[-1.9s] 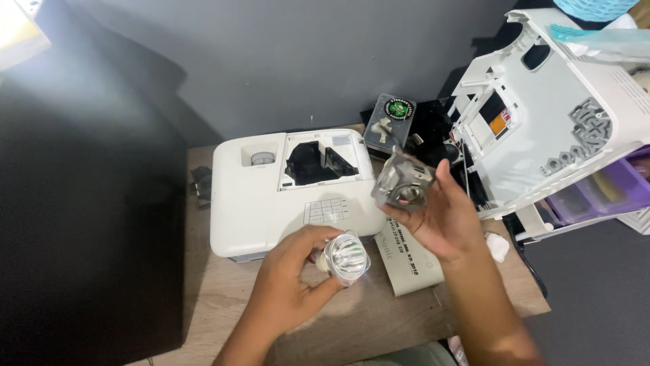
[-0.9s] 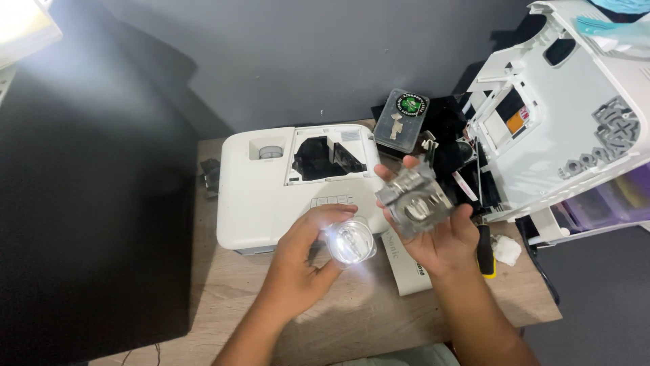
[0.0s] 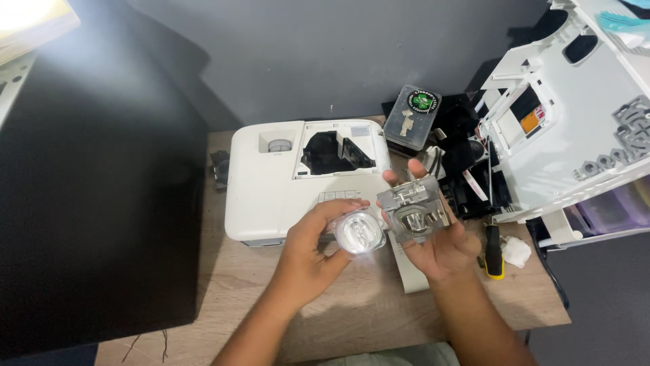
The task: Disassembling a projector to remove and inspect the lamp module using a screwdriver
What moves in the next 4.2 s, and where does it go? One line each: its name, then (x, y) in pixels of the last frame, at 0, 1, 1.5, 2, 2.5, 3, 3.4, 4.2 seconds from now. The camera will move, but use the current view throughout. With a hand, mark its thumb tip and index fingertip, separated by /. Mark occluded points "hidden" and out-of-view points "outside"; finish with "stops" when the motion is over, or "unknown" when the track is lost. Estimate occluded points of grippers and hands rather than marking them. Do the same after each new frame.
bare reflector bulb with wires: (357, 232) (323, 231) (305, 242) (299, 240) (305, 259) (299, 273) (302, 267) (302, 266)
lamp module in grey housing: (414, 209) (408, 199) (386, 206) (376, 217) (384, 214) (392, 215) (393, 215) (380, 225)
left hand: (362, 242)/(357, 208) (341, 250)/(322, 213) (322, 252)/(296, 223) (318, 247)/(294, 225) (325, 272)/(297, 242) (318, 283)/(295, 254) (319, 271)/(296, 245) (322, 274)/(292, 249)
right hand: (455, 226)/(411, 166) (416, 237)/(436, 178) (373, 241)/(416, 193) (370, 254)/(406, 206) (377, 256)/(420, 205) (384, 258)/(431, 205) (384, 259)/(432, 206) (379, 266)/(412, 206)

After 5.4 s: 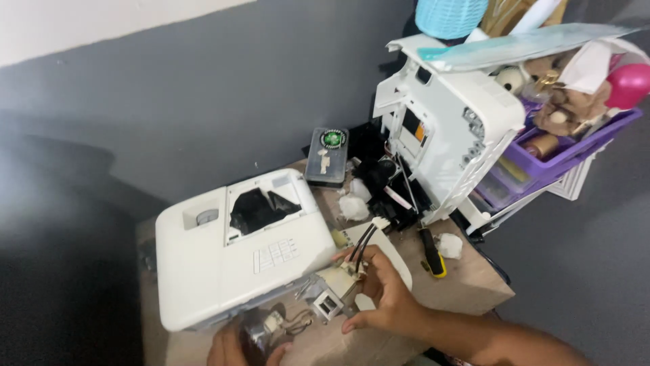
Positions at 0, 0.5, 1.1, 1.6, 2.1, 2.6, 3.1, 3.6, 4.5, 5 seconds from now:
lamp module in grey housing: (331, 291) (316, 287) (255, 278) (265, 257) (259, 242) (252, 230) (246, 234) (249, 233) (236, 256) (240, 252)
thin red-handled screwdriver: hidden hidden hidden (380, 318) (402, 309) (433, 290) (448, 218) (457, 173) (267, 293) (300, 276)
white lamp cover with lettering: (388, 259) (388, 259) (388, 259) (388, 259) (369, 276) (374, 265) (366, 283) stops
left hand: (291, 345)/(243, 320) (328, 317)/(302, 260) (269, 316)/(242, 249) (274, 293)/(262, 232) (258, 267)/(252, 221) (245, 250)/(239, 208) (241, 256)/(239, 203) (259, 258)/(234, 212) (222, 262)/(246, 220) (211, 252)/(240, 214)
right hand: (348, 323)/(354, 263) (331, 329)/(345, 254) unknown

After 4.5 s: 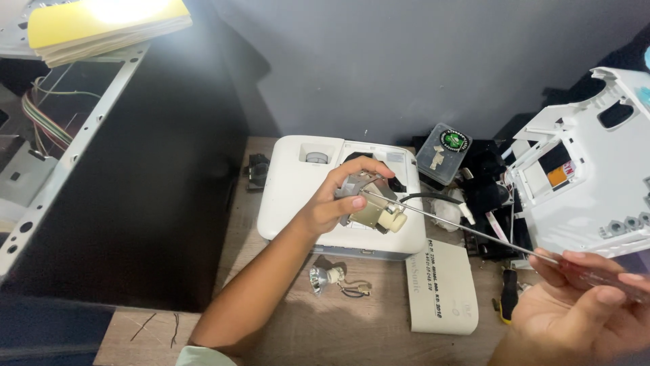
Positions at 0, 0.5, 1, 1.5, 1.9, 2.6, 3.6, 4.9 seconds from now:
black and yellow screwdriver: (510, 276) (510, 276) (510, 276) (510, 276) (510, 276) (510, 276) (553, 283) (502, 307)
thin red-handled screwdriver: (518, 249) (517, 251) (517, 256) (492, 265) (494, 260) (468, 279) (452, 258) (452, 258)
left hand: (362, 201)/(388, 174) (358, 187)/(385, 167) (365, 193)/(387, 174) (364, 191)/(388, 185) (368, 190)/(390, 188) (350, 165)/(373, 163) (361, 174)/(380, 168) (362, 192)/(386, 190)
right hand: (620, 292)/(624, 271) (602, 289)/(604, 279) (571, 283)/(551, 265) (513, 284)/(488, 269) (513, 273)/(501, 251) (472, 303)/(473, 286) (526, 311)/(528, 313) (525, 344)/(523, 293)

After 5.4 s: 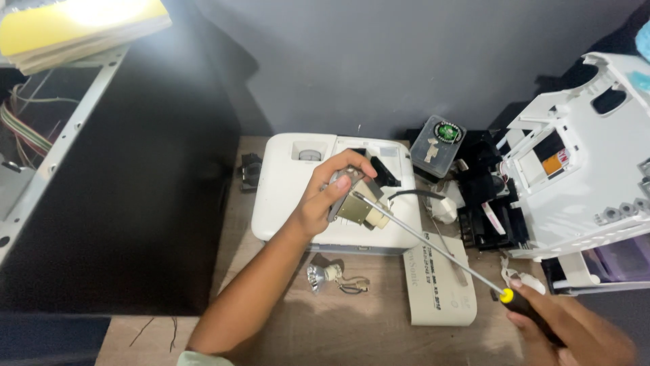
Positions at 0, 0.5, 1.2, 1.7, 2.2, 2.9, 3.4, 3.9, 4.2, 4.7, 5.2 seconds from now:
black and yellow screwdriver: (487, 284) (478, 267) (494, 258) (490, 245) (493, 240) (491, 238) (486, 231) (488, 226) (490, 228) (489, 222) (486, 208)
left hand: (348, 177)/(371, 176) (349, 171)/(371, 175) (352, 176)/(376, 170) (359, 173)/(368, 179) (369, 184)/(375, 189) (365, 176)/(379, 189) (363, 174)/(378, 188) (358, 170)/(376, 184) (355, 168)/(376, 182) (357, 168)/(373, 182) (353, 167)/(370, 180)
right hand: (513, 308)/(511, 276) (509, 289)/(509, 270) (533, 281)/(522, 259) (523, 263)/(496, 261) (522, 258)/(506, 246) (516, 254)/(513, 265) (501, 249)/(518, 238) (510, 244)/(517, 225) (509, 243)/(525, 230) (522, 229)/(501, 221) (510, 223)/(519, 196)

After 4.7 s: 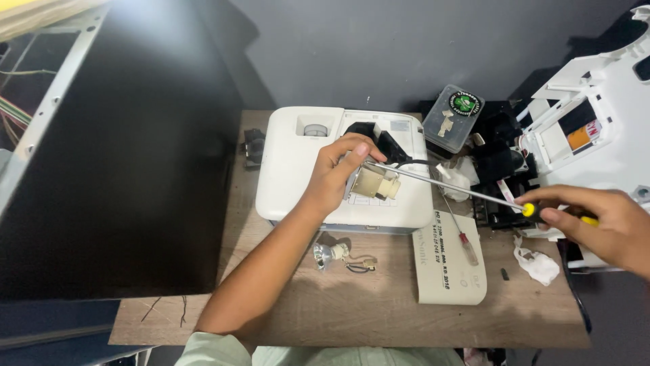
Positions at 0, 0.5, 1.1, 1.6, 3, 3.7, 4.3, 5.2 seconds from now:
black and yellow screwdriver: (510, 204) (509, 192) (506, 193) (510, 194) (506, 192) (513, 187) (503, 182) (493, 177)
left hand: (366, 146)/(383, 160) (362, 145)/(380, 159) (361, 142)/(377, 155) (362, 141)/(381, 158) (356, 135)/(378, 153) (353, 133)/(378, 150) (356, 134)/(379, 150) (362, 139)/(381, 153)
right hand: (543, 212)/(520, 202) (531, 205)/(543, 175) (539, 198)/(522, 212) (533, 214)/(536, 174) (535, 214)/(534, 187) (541, 203)/(545, 199) (512, 193)/(506, 167) (499, 169)/(519, 196)

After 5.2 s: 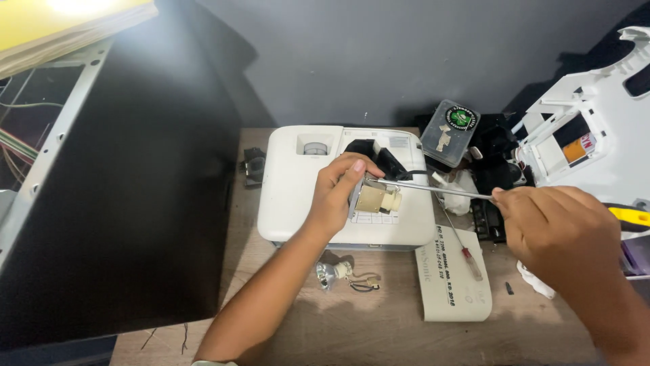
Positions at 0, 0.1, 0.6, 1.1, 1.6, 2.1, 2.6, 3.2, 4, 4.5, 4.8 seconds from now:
lamp module in grey housing: (373, 196) (374, 196) (373, 196) (372, 192) (375, 194) (377, 193) (378, 194) (380, 195) (315, 172) (212, 157) (219, 157)
black and yellow screwdriver: (492, 197) (490, 199) (493, 202) (502, 199) (499, 201) (501, 203) (500, 204) (429, 173) (403, 144) (367, 199) (406, 214)
left hand: (360, 162)/(380, 174) (360, 161)/(381, 174) (361, 162)/(381, 174) (378, 183)/(383, 173) (383, 188)/(387, 178) (388, 187)/(390, 175) (392, 189)/(390, 178) (398, 199)/(394, 185) (337, 172)/(327, 152) (240, 141)/(198, 128) (246, 141)/(207, 126)
right hand: (497, 189)/(518, 216) (494, 192)/(516, 217) (484, 203)/(487, 198) (495, 200)/(481, 191) (481, 199)/(478, 193) (480, 201)/(471, 194) (477, 203)/(476, 197) (399, 189)/(401, 183) (383, 177)/(382, 180) (320, 204)/(325, 205) (341, 275)/(340, 211)

